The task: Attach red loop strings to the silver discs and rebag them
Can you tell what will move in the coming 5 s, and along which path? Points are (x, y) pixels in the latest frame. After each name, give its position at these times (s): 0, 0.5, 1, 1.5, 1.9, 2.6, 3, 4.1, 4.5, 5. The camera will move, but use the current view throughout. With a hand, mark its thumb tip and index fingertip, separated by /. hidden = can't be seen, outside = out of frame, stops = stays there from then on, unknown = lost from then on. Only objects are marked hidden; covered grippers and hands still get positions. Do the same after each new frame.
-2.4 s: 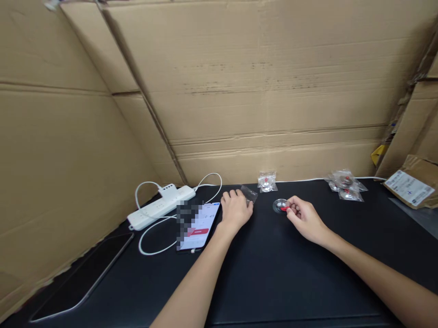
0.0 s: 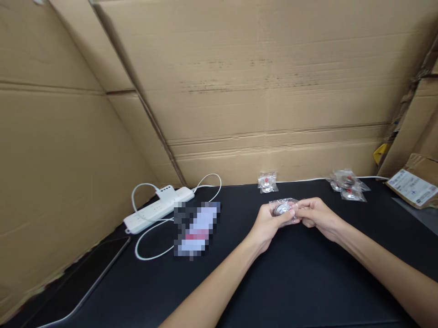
silver disc set with red loops: (284, 209) (282, 211) (278, 203) (283, 206) (286, 204) (288, 219) (289, 218) (290, 222) (290, 223) (288, 225)
clear zip bag: (283, 208) (283, 210) (278, 200) (283, 202) (288, 200) (287, 214) (287, 214) (290, 218) (289, 220) (286, 220)
left hand: (298, 211)/(298, 205) (299, 211)/(300, 206) (285, 201)/(287, 197) (283, 199)/(286, 196) (283, 198)/(287, 196) (283, 199)/(284, 195) (278, 196)/(281, 200) (290, 205)/(290, 208) (289, 207)/(290, 213) (281, 207)/(283, 213)
right hand: (291, 212)/(291, 215) (290, 214)/(290, 219) (291, 203)/(293, 194) (300, 192)/(299, 193) (295, 196)/(296, 201) (295, 199)/(292, 195) (297, 198)/(292, 195) (289, 209)/(288, 208) stops

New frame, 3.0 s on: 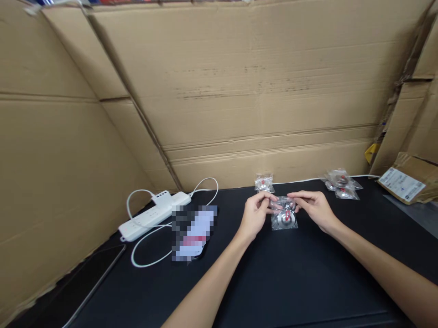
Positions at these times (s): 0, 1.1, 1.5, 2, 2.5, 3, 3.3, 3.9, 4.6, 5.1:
silver disc set with red loops: (285, 218) (287, 222) (287, 223) (285, 225) (280, 216) (302, 193) (338, 176) stops
clear zip bag: (284, 214) (287, 218) (286, 220) (283, 220) (280, 212) (300, 191) (336, 174) (330, 171) (336, 175) (336, 175)
left hand: (275, 197)/(278, 201) (287, 205)/(287, 209) (286, 208)/(287, 213) (279, 207)/(280, 213) (277, 202)/(278, 205) (271, 194)/(272, 196) (274, 198)/(276, 202) (277, 201)/(276, 206) (273, 200)/(274, 204) (256, 202)/(255, 203)
right hand: (294, 198)/(288, 195) (286, 209)/(285, 209) (287, 210)/(285, 211) (289, 208)/(285, 211) (290, 207)/(284, 204) (304, 190)/(300, 186) (335, 168)/(336, 169) (331, 179)/(332, 168) (300, 190)/(296, 174) (266, 197)/(262, 186)

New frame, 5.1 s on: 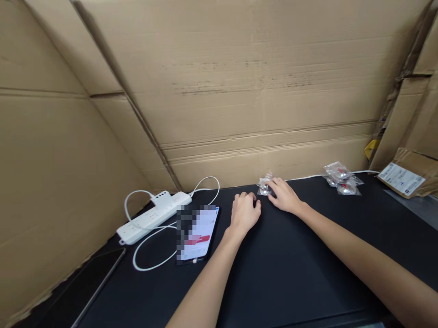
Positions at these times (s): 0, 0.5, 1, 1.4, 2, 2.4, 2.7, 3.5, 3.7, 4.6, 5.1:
clear zip bag: (266, 184) (270, 188) (272, 195) (278, 193) (276, 192) (277, 192) (278, 192) (266, 188) (273, 208) (264, 211) (264, 211)
silver disc: (266, 187) (268, 191) (271, 199) (269, 196) (270, 193) (274, 192) (276, 192) (290, 189) (293, 188) (280, 202) (289, 213)
silver disc: (266, 187) (268, 191) (272, 198) (271, 196) (271, 193) (275, 192) (277, 193) (291, 189) (294, 188) (283, 193) (303, 199)
red loop string: hidden hidden hidden hidden hidden hidden hidden (296, 189) (299, 188) (288, 192) (296, 199)
left hand: (258, 200)/(257, 201) (274, 191)/(274, 198) (276, 190)/(275, 193) (277, 194)/(273, 190) (274, 191)/(272, 189) (277, 193)/(272, 189) (277, 193)/(272, 193) (259, 191)/(254, 191) (261, 203)/(259, 200) (282, 197)/(283, 198) (289, 210)/(292, 209)
right hand: (269, 194)/(263, 183) (277, 205)/(267, 200) (284, 195)/(283, 185) (284, 195)/(293, 190) (287, 196)/(280, 192) (283, 197)/(279, 193) (283, 196)/(281, 197) (294, 183)/(297, 189) (296, 182)/(299, 188) (287, 185)/(289, 192) (306, 202)/(304, 204)

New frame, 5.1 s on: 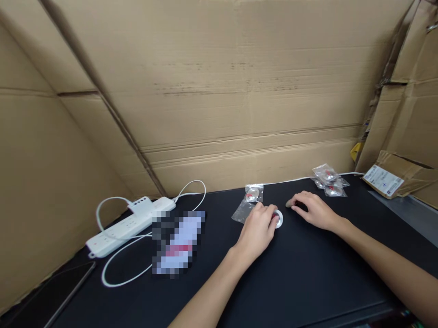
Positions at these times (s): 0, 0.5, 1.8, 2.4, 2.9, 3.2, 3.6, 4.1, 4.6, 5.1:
silver disc: (276, 219) (276, 219) (267, 212) (276, 221) (277, 228) (278, 217) stops
silver disc: (291, 203) (291, 208) (292, 212) (287, 214) stops
red loop string: (284, 203) (292, 210) (294, 213) (289, 213) (290, 213) (291, 210) (291, 208) (298, 202) stops
red loop string: (275, 216) hidden hidden (277, 218) (277, 225) (277, 213) (276, 210) (265, 207) (255, 204) (269, 200)
left hand: (276, 215)/(280, 214) (279, 219)/(280, 220) (261, 218)/(268, 219) (277, 215)/(276, 223) (274, 223)/(276, 230) (275, 216)/(277, 222) (275, 212)/(276, 215) (260, 208)/(261, 215) (256, 207)/(257, 205) (261, 217)/(262, 220)
right hand: (294, 206)/(293, 208) (294, 208)/(291, 212) (296, 210)/(295, 211) (294, 211)/(287, 220) (293, 212)/(291, 217) (292, 209)/(291, 212) (292, 208)/(291, 212) (297, 202)/(294, 206) stops

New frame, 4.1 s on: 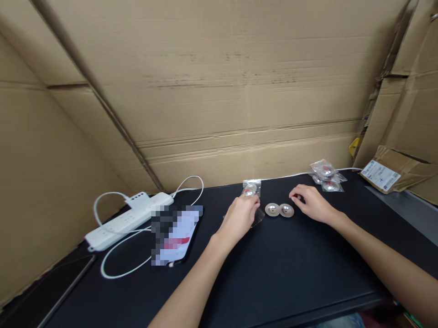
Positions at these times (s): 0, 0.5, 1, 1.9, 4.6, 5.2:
red loop string: (261, 202) (251, 200) (266, 195) (291, 188) hidden hidden
left hand: (256, 203)/(257, 210) (252, 203)/(254, 201) (257, 212)/(258, 215) (270, 208)/(275, 203) (273, 212)/(280, 204) (266, 204)/(268, 205)
right hand: (293, 198)/(291, 201) (290, 203)/(287, 202) (292, 200)/(289, 200) (295, 191)/(295, 194) (274, 207)/(267, 208) (281, 198)/(285, 200)

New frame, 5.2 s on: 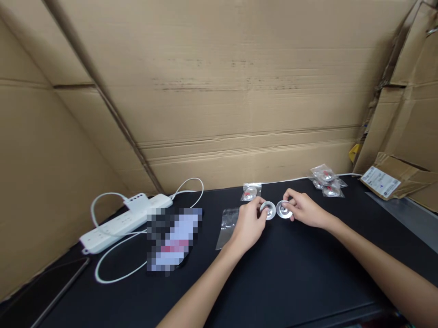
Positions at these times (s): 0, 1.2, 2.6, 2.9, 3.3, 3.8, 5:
silver disc: (268, 210) (272, 204) (264, 206) (265, 207) (267, 206) (270, 206) (277, 203)
red loop string: hidden hidden (295, 202) (295, 204) (295, 193) (275, 207) (283, 200)
left hand: (267, 207)/(269, 208) (276, 201)/(278, 198) (267, 204)/(268, 203) (268, 204)/(270, 203) (268, 205)/(270, 203) (273, 209)/(277, 204) (280, 210)/(284, 202)
right hand: (282, 202)/(286, 204) (276, 204)/(275, 206) (296, 201)/(297, 202) (296, 205)/(295, 207) (296, 193)/(295, 194) (277, 209)/(271, 210) (281, 202)/(279, 207)

